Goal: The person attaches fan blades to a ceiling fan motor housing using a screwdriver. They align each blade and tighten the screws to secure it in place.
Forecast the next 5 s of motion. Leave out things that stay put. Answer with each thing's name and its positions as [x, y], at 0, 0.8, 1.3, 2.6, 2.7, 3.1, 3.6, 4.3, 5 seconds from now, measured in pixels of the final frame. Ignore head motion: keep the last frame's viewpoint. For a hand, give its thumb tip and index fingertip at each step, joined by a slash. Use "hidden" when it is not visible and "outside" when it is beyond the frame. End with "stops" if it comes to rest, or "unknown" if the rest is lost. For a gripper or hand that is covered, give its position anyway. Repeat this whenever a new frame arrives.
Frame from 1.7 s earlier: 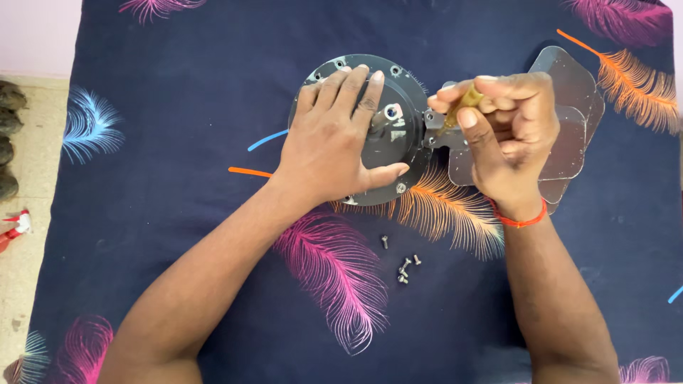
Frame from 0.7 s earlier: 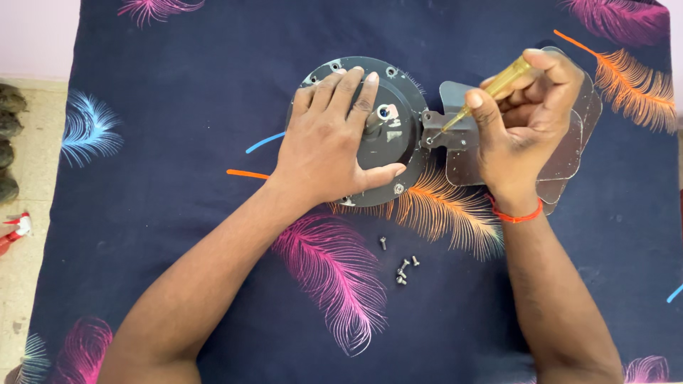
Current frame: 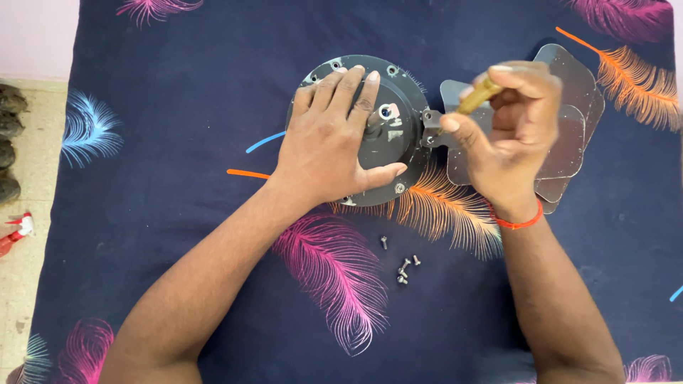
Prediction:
yellow-handled screwdriver: [472, 102] [483, 105] [496, 96] [448, 146] [448, 147] [461, 138] [438, 192] [482, 174] [481, 192]
brown metal fan blade: [518, 142] [518, 142] [518, 142] [518, 142] [518, 142] [518, 142] [518, 142] [528, 109] [540, 114]
small silver screw: [430, 140] [431, 137] [431, 136] hidden hidden [424, 140] [402, 218] stops
left hand: [398, 167]/[369, 73] [398, 167]/[367, 72] [397, 164]/[366, 71] [395, 168]/[368, 75] [395, 168]/[368, 75] [394, 167]/[365, 76] [393, 167]/[364, 74] [393, 169]/[366, 74] [385, 192]/[384, 84]
right hand: [452, 109]/[500, 71] [462, 108]/[516, 77] [496, 102]/[545, 60] [432, 151]/[424, 135] [431, 152]/[424, 135] [438, 148]/[437, 133] [419, 213]/[413, 198] [491, 177]/[452, 146] [483, 196]/[465, 171]

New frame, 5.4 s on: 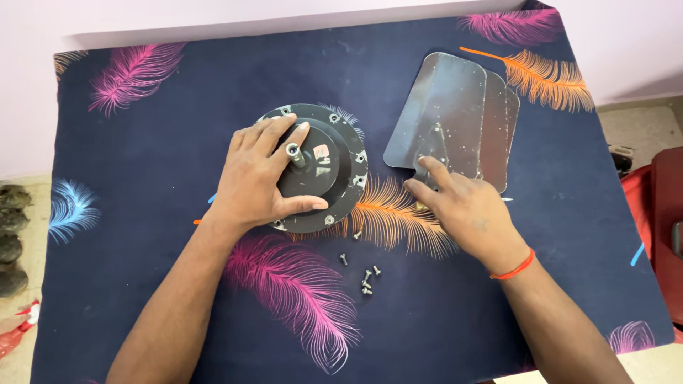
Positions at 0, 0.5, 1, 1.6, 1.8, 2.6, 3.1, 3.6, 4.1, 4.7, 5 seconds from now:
yellow-handled screwdriver: [424, 205] [388, 192] [405, 174] [417, 158] [415, 151] [378, 164] [364, 177] [357, 185] [363, 182] [373, 174] [370, 176]
round black fan motor housing: [306, 167] [310, 166] [321, 156] [321, 152] [322, 152] [323, 152] [322, 152] stops
brown metal fan blade: [441, 121] [429, 111] stops
left hand: [326, 206]/[303, 127] [261, 133]/[237, 112] [269, 146]/[257, 112] [262, 145]/[259, 114] [256, 143]/[264, 115] [257, 145]/[260, 113] [258, 141]/[263, 114] [262, 140]/[263, 114] [265, 158]/[251, 117] [271, 147]/[259, 119] [271, 148]/[258, 119]
right hand: [434, 200]/[411, 182] [360, 214]/[382, 144] [367, 200]/[385, 137] [395, 165]/[405, 125] [398, 152]/[404, 126] [373, 165]/[393, 130] [365, 183]/[369, 147] [358, 196]/[362, 160] [358, 188]/[362, 159] [376, 176]/[381, 146] [366, 187]/[377, 150]

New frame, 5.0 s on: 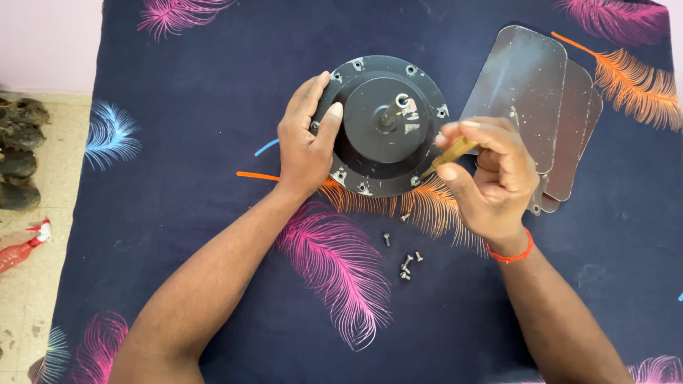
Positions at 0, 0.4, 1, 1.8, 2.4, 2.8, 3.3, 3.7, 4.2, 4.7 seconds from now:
yellow-handled screwdriver: [450, 154] [484, 131] [460, 123] [458, 125] [456, 132] [454, 140] [453, 140] [453, 140] [453, 151] [452, 150]
left hand: [334, 108]/[325, 75] [335, 105]/[318, 69] [314, 96]/[309, 62] [315, 95]/[312, 64] [327, 96]/[319, 67] [332, 97]/[319, 64] [333, 98]/[319, 63] [333, 98]/[321, 63] [332, 102]/[319, 65] [328, 98]/[317, 63]
right hand: [441, 165]/[467, 126] [490, 138]/[511, 102] [453, 126]/[459, 105] [450, 126]/[459, 103] [446, 129]/[454, 109] [445, 131]/[447, 109] [444, 132]/[445, 110] [444, 130]/[441, 108] [444, 135]/[436, 115] [443, 134]/[436, 116]

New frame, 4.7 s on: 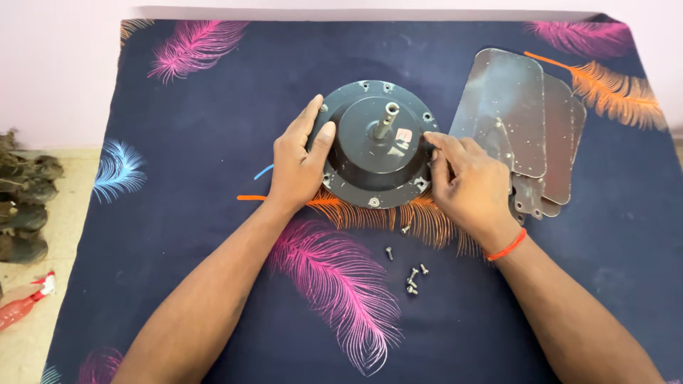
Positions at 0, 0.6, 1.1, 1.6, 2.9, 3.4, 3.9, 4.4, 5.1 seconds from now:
yellow-handled screwdriver: [448, 167] [476, 120] [539, 118] [570, 115] [575, 127] [565, 135] [557, 125] [465, 124] [456, 125]
brown metal fan blade: [502, 114] [502, 114] [497, 108] [505, 115] [529, 79] [508, 94] [496, 112] [501, 100] [502, 99]
left hand: [329, 127]/[318, 98] [329, 124]/[318, 97] [327, 121]/[317, 94] [324, 121]/[314, 90] [305, 122]/[299, 115] [313, 131]/[319, 91] [313, 129]/[319, 92] [315, 113]/[310, 81] [407, 82]/[404, 74]
right hand: [438, 154]/[429, 137] [486, 144]/[481, 101] [479, 147]/[559, 99] [541, 110]/[546, 119] [567, 89]/[566, 95] [535, 106]/[542, 114] [510, 137]/[537, 141] [447, 147]/[437, 107] [452, 133]/[436, 103]

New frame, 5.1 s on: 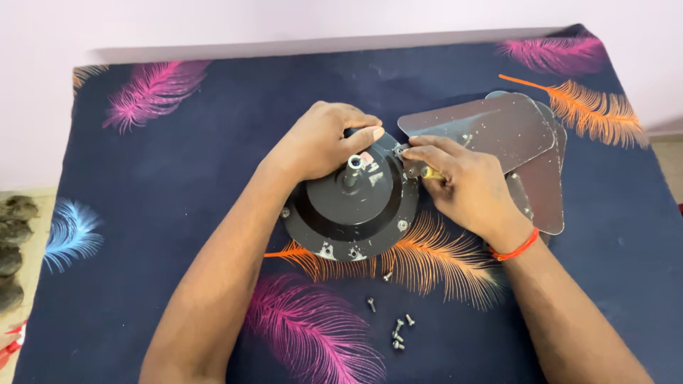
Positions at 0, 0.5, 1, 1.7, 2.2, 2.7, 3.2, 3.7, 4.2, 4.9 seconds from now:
yellow-handled screwdriver: [433, 173] [449, 182] [403, 280] [439, 155] [441, 156] [424, 159] [426, 162] [424, 158] [414, 166] [461, 97]
small silver screw: [387, 276] [387, 276] [383, 274] [405, 155] [406, 152] [396, 148] [394, 152] [394, 150] [393, 152] [396, 155]
left hand: [378, 133]/[376, 122] [361, 133]/[351, 116] [338, 152]/[331, 126] [370, 139]/[356, 117] [381, 149]/[374, 127] [381, 152]/[374, 134] stops
right hand: [430, 180]/[411, 153] [420, 184]/[416, 158] [400, 292]/[384, 272] [412, 159]/[411, 147] [410, 156]/[413, 143] [415, 153]/[402, 140] [402, 158]/[401, 147] [403, 153]/[400, 142] [407, 163]/[394, 152] [454, 94]/[489, 38]

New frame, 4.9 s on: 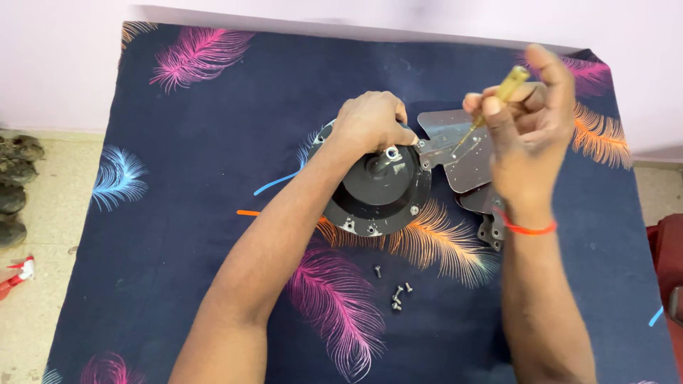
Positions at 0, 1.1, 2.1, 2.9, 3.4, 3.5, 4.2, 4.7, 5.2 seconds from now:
yellow-handled screwdriver: [493, 105] [458, 120] [468, 113] [469, 111] [463, 117] [460, 118] [452, 121] [455, 116] [457, 115]
right hand: [489, 102]/[524, 60] [461, 125]/[488, 102] [472, 109]/[499, 95] [468, 108]/[495, 90] [458, 118]/[487, 99] [454, 119]/[484, 102] [439, 125]/[470, 105] [452, 117]/[475, 99] [452, 119]/[473, 98]

